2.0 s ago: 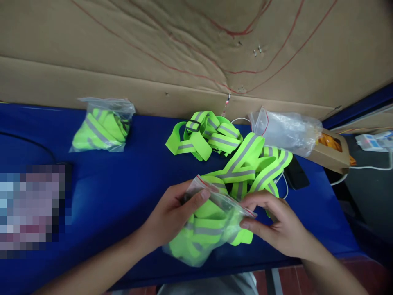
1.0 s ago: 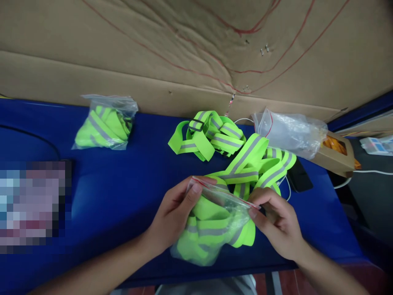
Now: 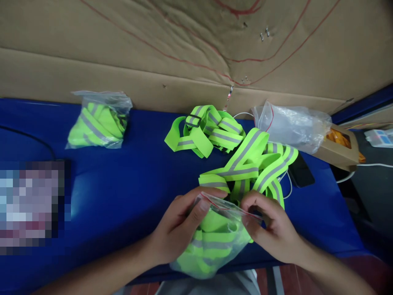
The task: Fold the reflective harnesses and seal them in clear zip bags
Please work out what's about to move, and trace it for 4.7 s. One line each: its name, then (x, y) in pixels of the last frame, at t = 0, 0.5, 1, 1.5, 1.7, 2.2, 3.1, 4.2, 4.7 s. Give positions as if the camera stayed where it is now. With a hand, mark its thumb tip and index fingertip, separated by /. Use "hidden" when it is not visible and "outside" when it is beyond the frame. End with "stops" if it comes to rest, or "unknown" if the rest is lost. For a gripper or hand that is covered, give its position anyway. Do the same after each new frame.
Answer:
clear zip bag with folded neon harness: (211, 236) (214, 242) (218, 245) (220, 252) (220, 252) (221, 258) (210, 258) (207, 257) (212, 266)
left hand: (210, 197)/(224, 194) (215, 215)/(229, 196) (226, 243)/(232, 198) (231, 258)/(237, 199) (232, 257)/(235, 195) unknown
right hand: (245, 219)/(247, 220) (244, 222)/(248, 225) (242, 225)/(246, 227) (237, 229)/(241, 231) (238, 230)/(241, 232) (237, 232)/(239, 232) (232, 229)/(233, 227) (235, 231)/(228, 223) (251, 210)/(239, 207)

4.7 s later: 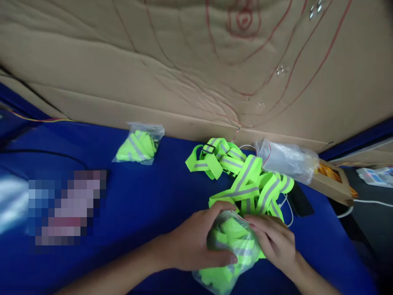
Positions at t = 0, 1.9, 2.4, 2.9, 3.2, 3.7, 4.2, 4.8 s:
clear zip bag with folded neon harness: (228, 248) (164, 160) stops
neon reflective harness with black buckle: (215, 158) (212, 158) (193, 169) (211, 162) (235, 178) (219, 179) (213, 172) (220, 173)
left hand: (236, 266)/(235, 213) (204, 167)/(203, 151) (192, 174)/(191, 149) (179, 146)/(174, 139) (218, 180)/(215, 169) (230, 183)/(221, 185) (234, 189)/(228, 192) (245, 218)/(244, 207)
right hand: (255, 229)/(244, 224) (235, 227)/(231, 230) (218, 182)/(218, 152) (250, 155)/(242, 152) (249, 169)/(238, 157) (236, 187)/(223, 156) (232, 192)/(229, 162) (243, 176)/(243, 154)

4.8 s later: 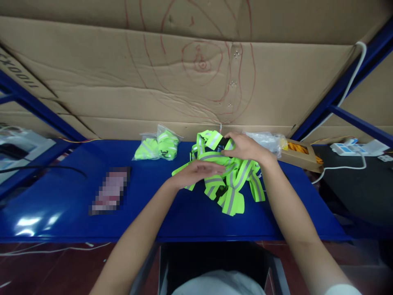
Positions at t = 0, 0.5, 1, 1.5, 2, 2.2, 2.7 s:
neon reflective harness with black buckle: (206, 152) (205, 160) (214, 158) (244, 123) (222, 169) (218, 169) (214, 173)
left hand: (218, 169)/(222, 170) (214, 165)/(210, 144) (219, 154)/(218, 141) (218, 186)/(213, 166) (228, 150)/(237, 128) (228, 152)/(231, 138) (216, 151)/(211, 150)
right hand: (222, 153)/(222, 139) (219, 163)/(214, 151) (237, 139)/(228, 132) (264, 103)/(265, 104) (233, 133)/(229, 135) (231, 133)/(229, 136) (219, 141)/(217, 138)

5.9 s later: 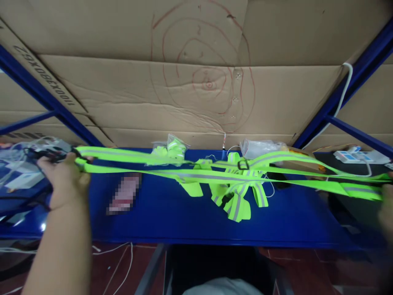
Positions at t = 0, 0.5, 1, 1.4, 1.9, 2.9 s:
neon reflective harness with black buckle: (221, 170) (220, 197) (220, 190) (214, 190) (209, 193) (222, 202)
left hand: (88, 144)/(56, 155) (99, 148)/(94, 148) (115, 147)/(114, 142) (196, 182)/(199, 176) (189, 181)/(191, 174) (176, 182)/(184, 178)

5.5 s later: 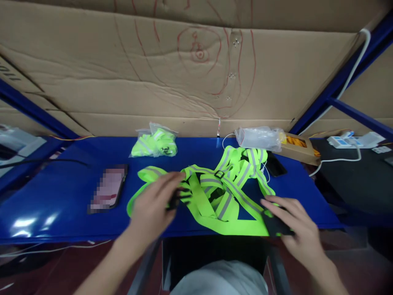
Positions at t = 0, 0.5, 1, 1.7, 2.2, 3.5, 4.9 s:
neon reflective harness with black buckle: (212, 199) (201, 198) (207, 197) (220, 206) (210, 178) (211, 191) (213, 181)
left hand: (169, 196)/(185, 178) (199, 217)/(221, 188) (226, 224)/(234, 188) (229, 212)/(231, 188) (208, 132)/(218, 135) (225, 164)/(225, 154) (226, 156)/(223, 147)
right hand: (284, 224)/(264, 206) (256, 222)/(234, 196) (251, 215)/(237, 186) (255, 211)/(238, 156) (228, 146)/(222, 148) (220, 164)/(216, 150) (216, 135)/(225, 125)

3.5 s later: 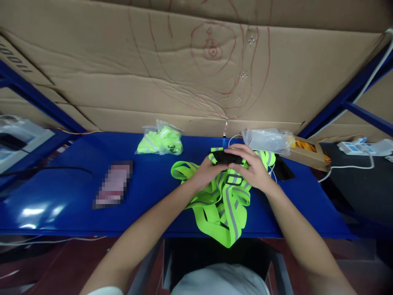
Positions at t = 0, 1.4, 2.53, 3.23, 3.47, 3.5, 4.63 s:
neon reflective harness with black buckle: (218, 193) (221, 182) (214, 179) (219, 174) (223, 168) (223, 168) (264, 126)
left hand: (233, 165)/(232, 155) (235, 158)/(231, 147) unknown
right hand: (229, 165)/(225, 150) (225, 135)/(235, 125) (224, 159)/(204, 147) (215, 152)/(214, 141) (226, 140)/(221, 131) (228, 140)/(222, 129) (296, 95)/(292, 91)

